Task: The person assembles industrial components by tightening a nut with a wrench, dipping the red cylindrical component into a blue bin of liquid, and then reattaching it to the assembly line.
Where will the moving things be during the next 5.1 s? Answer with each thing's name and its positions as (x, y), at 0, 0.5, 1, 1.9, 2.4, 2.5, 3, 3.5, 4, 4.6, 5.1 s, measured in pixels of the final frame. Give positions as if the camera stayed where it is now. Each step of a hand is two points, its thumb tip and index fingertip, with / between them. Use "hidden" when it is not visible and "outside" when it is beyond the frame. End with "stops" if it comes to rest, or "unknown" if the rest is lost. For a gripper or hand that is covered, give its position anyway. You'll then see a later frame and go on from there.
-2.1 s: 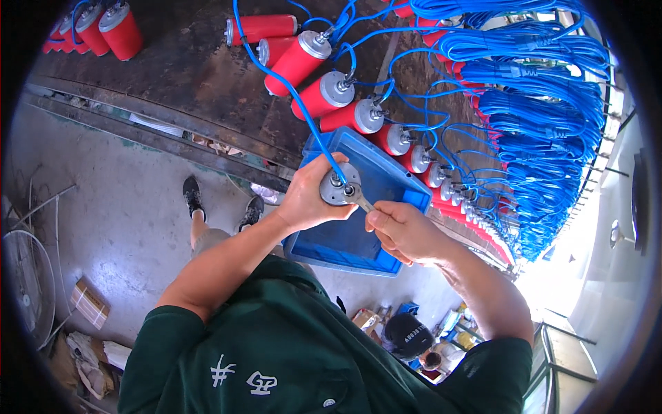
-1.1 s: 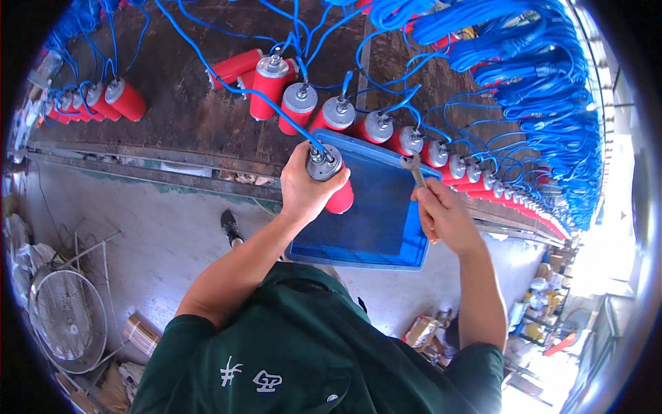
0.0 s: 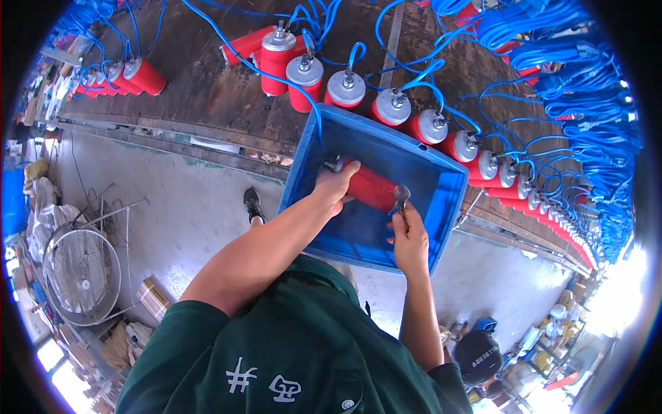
steel open-end wrench: (400, 205) (437, 219) (430, 215) (425, 216) (425, 216) (425, 216) (423, 216) (423, 216) stops
right hand: (396, 215)/(399, 201) (428, 225)/(432, 212) (422, 223)/(426, 211) (417, 223)/(422, 214) (417, 223)/(419, 220) (417, 223)/(419, 219) (418, 224)/(421, 212) (416, 225)/(419, 213) (416, 224)/(420, 213) (414, 223)/(419, 214) (413, 224)/(413, 227)

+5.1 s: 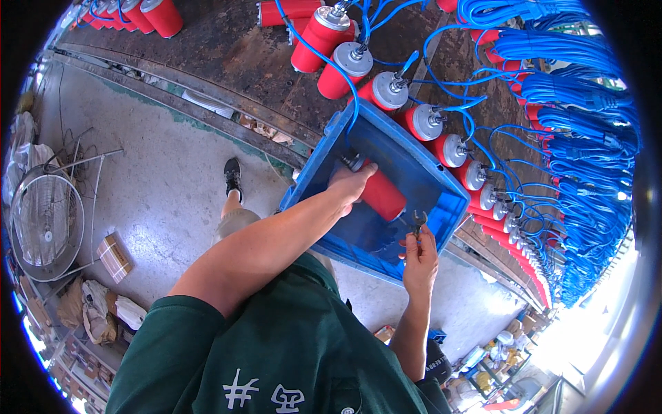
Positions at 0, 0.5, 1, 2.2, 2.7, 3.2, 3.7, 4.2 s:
red cylindrical motor with grey cap and blue cable: (380, 193) (377, 194) (376, 185) (375, 189) (376, 189) (377, 191) (369, 184) (387, 186)
steel open-end wrench: (418, 229) (456, 204) hidden hidden hidden hidden hidden hidden
left hand: (379, 163)/(361, 159) (377, 167)/(368, 166) (378, 160)/(362, 154) (376, 162)/(355, 157) (374, 162)/(360, 156) (379, 173)/(362, 151) (375, 184)/(366, 151) (400, 201)/(387, 149)
right hand: (413, 234)/(410, 235) (457, 207)/(454, 208) unknown

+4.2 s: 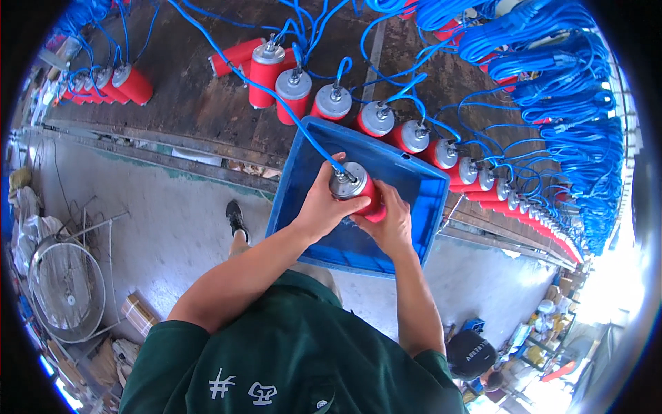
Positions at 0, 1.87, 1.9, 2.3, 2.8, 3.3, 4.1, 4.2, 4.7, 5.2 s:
red cylindrical motor with grey cap and blue cable: (359, 191) (260, 156) (263, 155) (266, 153) (285, 160) (292, 162) (285, 163) (286, 164) (238, 148) (148, 131)
air hose with metal nozzle: hidden (331, 181) (333, 183) (337, 189) (351, 194) (362, 196) (358, 194) (363, 202) (373, 201) (396, 231)
left hand: (371, 201)/(350, 158) (234, 128)/(253, 133) (230, 127)/(250, 132) (232, 120)/(249, 126) (264, 132)/(265, 133) (278, 127)/(279, 127) (273, 131)/(276, 128) (273, 131)/(277, 130) (235, 122)/(233, 112) (162, 132)/(148, 106)
right hand: (355, 217)/(376, 182) (342, 189)/(338, 183) (337, 190)/(337, 176) (339, 193)/(333, 178) (350, 204)/(352, 183) (353, 191)/(352, 192) (349, 195)/(352, 193) (349, 191)/(348, 195) (361, 206)/(376, 201) (389, 231)/(400, 233)

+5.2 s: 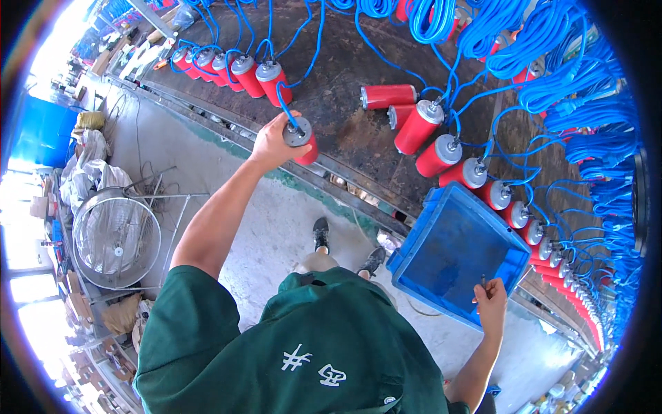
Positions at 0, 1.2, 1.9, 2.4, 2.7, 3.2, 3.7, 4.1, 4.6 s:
red cylindrical motor with grey cap and blue cable: (301, 142) (298, 156) stops
air hose with metal nozzle: (483, 287) (510, 285) hidden hidden hidden hidden hidden hidden hidden
left hand: (309, 146)/(298, 115) (253, 194)/(235, 170) (250, 288)/(233, 279) (240, 311)/(236, 308) (229, 314)/(227, 311) (238, 335)/(239, 335) (231, 329)/(234, 329) (224, 316)/(227, 316) (222, 314)/(225, 315)
right hand: (478, 286)/(486, 289) (512, 286)/(515, 286) (522, 268)/(516, 260) (526, 283)/(529, 275) (359, 260)/(359, 252) (236, 184)/(237, 182) (245, 148)/(246, 147) (255, 142)/(254, 138) (256, 139)/(257, 137)

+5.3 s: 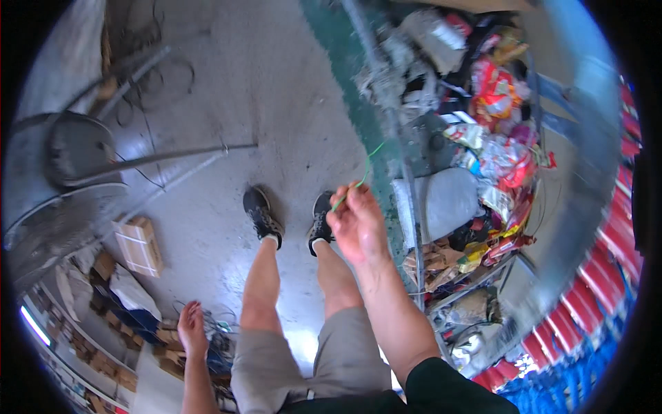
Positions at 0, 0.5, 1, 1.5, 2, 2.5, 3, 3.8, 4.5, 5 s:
thin green wire: (359, 183) (454, 403) (474, 406) (488, 385) (497, 387) (495, 388) (489, 380) (489, 386) (486, 387) (496, 382)
left hand: (198, 309)/(196, 301) (460, 408)/(463, 377) (471, 394)/(472, 386) (502, 393)/(506, 388) (495, 395)/(499, 390) (495, 398)/(503, 392) (474, 389)/(478, 385) (481, 396)/(486, 394) (469, 401)/(480, 392) (471, 398)/(483, 389)
right hand: (356, 190)/(354, 186) outside/(441, 408) outside (486, 390)/(484, 387) (499, 382)/(495, 380) (499, 381)/(499, 375) (490, 382)/(491, 376) (489, 383)/(489, 377) (488, 385)/(481, 381) (479, 391)/(477, 385)

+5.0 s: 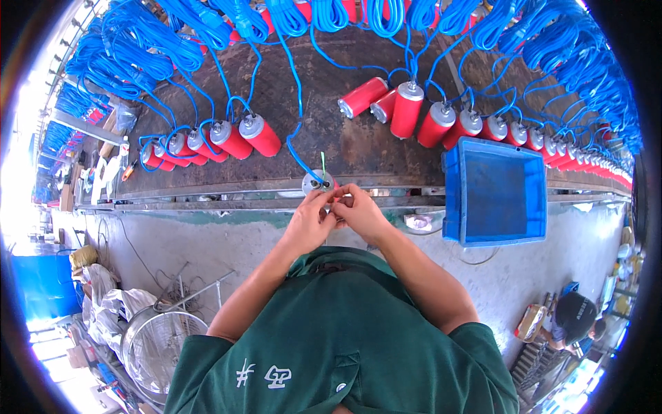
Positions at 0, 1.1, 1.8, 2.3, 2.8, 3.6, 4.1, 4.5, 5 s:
thin green wire: (324, 172) (347, 177) (350, 183) (344, 187) (342, 186) (340, 186) (335, 188) (334, 189) (325, 197)
left hand: (333, 214)/(334, 191) (341, 180)/(339, 183) (341, 182)/(345, 182) (341, 183)/(347, 182) (340, 183)/(342, 181) (342, 180)/(334, 179) (329, 173)/(324, 173) (328, 169)/(325, 173) (257, 167)/(256, 165)
right hand: (334, 199)/(334, 199) (341, 187)/(346, 190) (343, 186)/(349, 184) (349, 180)/(353, 183) (344, 184)/(346, 186) (350, 183)/(344, 188) (341, 196)/(339, 201) (338, 198)/(337, 202) (420, 240)/(416, 238)

